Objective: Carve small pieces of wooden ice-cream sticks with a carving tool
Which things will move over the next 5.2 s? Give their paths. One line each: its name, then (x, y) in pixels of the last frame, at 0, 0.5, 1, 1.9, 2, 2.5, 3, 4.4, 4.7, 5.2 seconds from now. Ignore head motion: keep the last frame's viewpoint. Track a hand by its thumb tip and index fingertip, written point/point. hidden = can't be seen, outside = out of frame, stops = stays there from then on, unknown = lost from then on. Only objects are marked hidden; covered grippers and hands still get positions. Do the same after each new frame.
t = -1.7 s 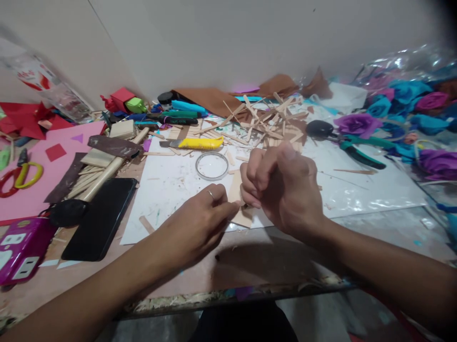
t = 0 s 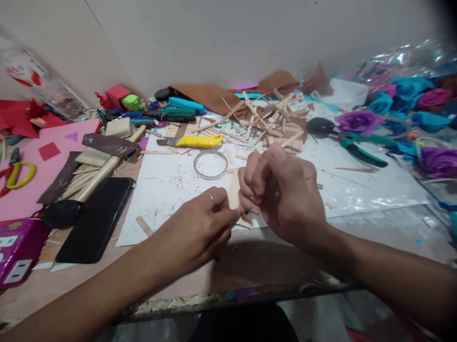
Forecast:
slim metal carving tool: (266, 186) (264, 185) (276, 190) (273, 208) (274, 212) (286, 193) (277, 197) (280, 190) (277, 196) (273, 208)
left hand: (228, 224)/(238, 229) (229, 225)/(241, 229) (230, 219)/(238, 225) (229, 219)/(239, 225) (229, 220)/(237, 227) (230, 219)/(234, 229) (228, 217)/(236, 224) (230, 215)/(237, 220) (231, 217)/(236, 223) (227, 216)/(231, 227)
right hand: (281, 139)/(268, 197) (283, 142)/(267, 199) (314, 124)/(288, 211) (280, 195)/(287, 223) (273, 205)/(285, 226) (329, 159)/(307, 206) (296, 180)/(291, 212) (296, 168)/(297, 206) (293, 175)/(297, 212) (287, 185)/(291, 215)

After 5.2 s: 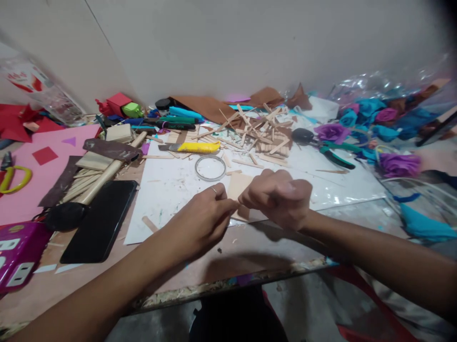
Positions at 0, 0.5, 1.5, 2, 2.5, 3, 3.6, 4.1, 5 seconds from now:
slim metal carving tool: (269, 198) (274, 181) (275, 173) (270, 172) (268, 166) (268, 166) (264, 168) (254, 173) (265, 170)
short ice-cream stick piece: (239, 203) (241, 201) (245, 194) (243, 194) (244, 196) (244, 195) hidden hidden (242, 198)
left hand: (229, 213)/(232, 222) (234, 209)/(235, 214) (250, 261)/(258, 214) (251, 260)/(259, 215) (250, 261)/(257, 216) (248, 260)/(257, 214) (253, 262)/(259, 217) (252, 254)/(256, 212) (252, 254)/(255, 211)
right hand: (279, 178)/(283, 204) (292, 144)/(288, 193) (290, 127)/(286, 182) (278, 131)/(280, 181) (280, 120)/(281, 171) (279, 124)/(280, 166) (273, 122)/(270, 180) (258, 137)/(264, 186) (276, 124)/(274, 178)

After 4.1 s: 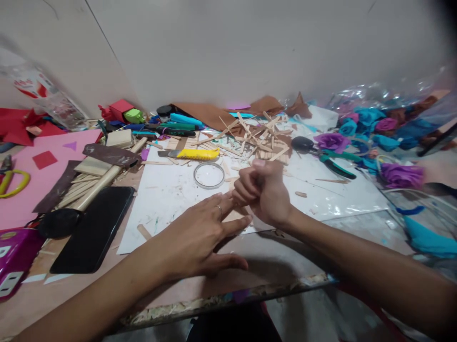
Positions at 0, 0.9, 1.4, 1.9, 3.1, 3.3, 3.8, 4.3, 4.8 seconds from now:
slim metal carving tool: (253, 183) (264, 181) (264, 176) (260, 187) (266, 183) (265, 184) (263, 184) (265, 172) (259, 178)
right hand: (257, 147)/(263, 196) (276, 134)/(274, 188) (273, 130)/(275, 180) (262, 147)/(267, 196) (282, 138)/(275, 194) (277, 139)/(274, 193) (269, 143)/(274, 192) (269, 136)/(275, 179) (261, 136)/(269, 183)

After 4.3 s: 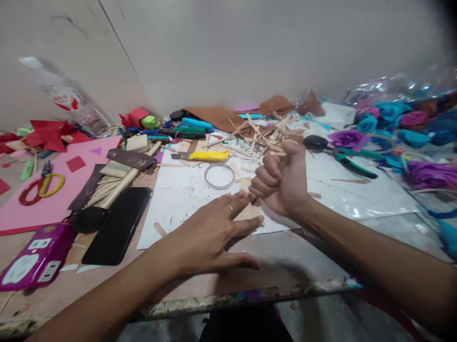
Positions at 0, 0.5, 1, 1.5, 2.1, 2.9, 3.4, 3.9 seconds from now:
slim metal carving tool: (275, 172) (269, 178) (267, 180) (314, 154) (272, 186) (272, 181) (270, 183) (272, 179)
short ice-cream stick piece: (253, 204) (251, 207) (252, 207) (252, 208) (241, 197) stops
left hand: (261, 269)/(265, 222) (262, 269)/(266, 224) (263, 270)/(266, 226) (256, 251)/(262, 224) (250, 202)/(242, 208) (253, 201)/(243, 209) (252, 200)/(243, 209) (257, 201)/(244, 207)
right hand: (279, 136)/(286, 179) (270, 137)/(279, 183) (266, 144)/(276, 190) (364, 93)/(328, 163) (243, 194)/(248, 197) (243, 195)/(244, 202) (242, 196)/(244, 202) (247, 197)/(247, 200)

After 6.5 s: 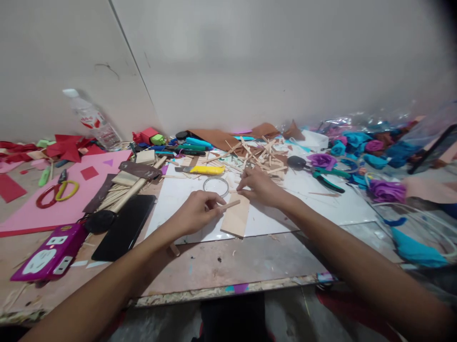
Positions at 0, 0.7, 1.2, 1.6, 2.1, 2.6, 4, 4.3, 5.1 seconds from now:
short ice-cream stick piece: (229, 205) (219, 191) (223, 190) (224, 189) (224, 190) (223, 187) (228, 187) (221, 187) (227, 185)
small rectangular wooden board: (236, 215) (236, 215) (234, 223) (234, 222) (233, 225) (233, 223) (236, 229) stops
left hand: (225, 210)/(226, 210) (230, 197)/(222, 194) (225, 202)/(223, 197) (224, 201)/(224, 195) (222, 203)/(226, 201) (226, 199)/(224, 194) (233, 205)/(237, 195) (233, 197)/(229, 193) (234, 199)/(226, 183)
right hand: (240, 191)/(238, 193) (230, 194)/(230, 198) (225, 201)/(230, 211) (227, 199)/(229, 209) (225, 201)/(227, 211) (227, 197)/(231, 208) (226, 196)/(228, 208) (235, 195)/(242, 208) (230, 194)/(226, 199)

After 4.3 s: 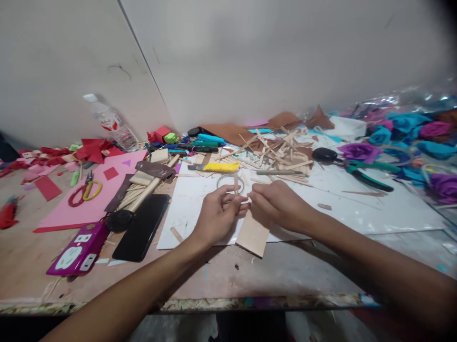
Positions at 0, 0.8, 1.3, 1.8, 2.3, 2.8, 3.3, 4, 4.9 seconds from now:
short ice-cream stick piece: (236, 185) (243, 183) (246, 183) (243, 184) (248, 186) (231, 178) (224, 177) (233, 184) (241, 182)
thin wooden stick sliver: hidden hidden hidden hidden hidden hidden (255, 168) (243, 188) (237, 190)
left hand: (250, 196)/(245, 192) (252, 199)/(242, 181) (254, 200)/(246, 186) (251, 198)/(247, 197) (253, 201)/(248, 204) (235, 182)/(228, 193) (230, 181)/(225, 179) (236, 193)/(237, 185) (245, 193)/(236, 185)
right hand: (252, 194)/(260, 208) (246, 193)/(242, 199) (248, 190)/(251, 199) (249, 198)/(252, 205) (246, 193)/(251, 201) (267, 175)/(267, 179) (264, 173)/(263, 176) (251, 189)/(253, 193) (249, 189)/(246, 194)

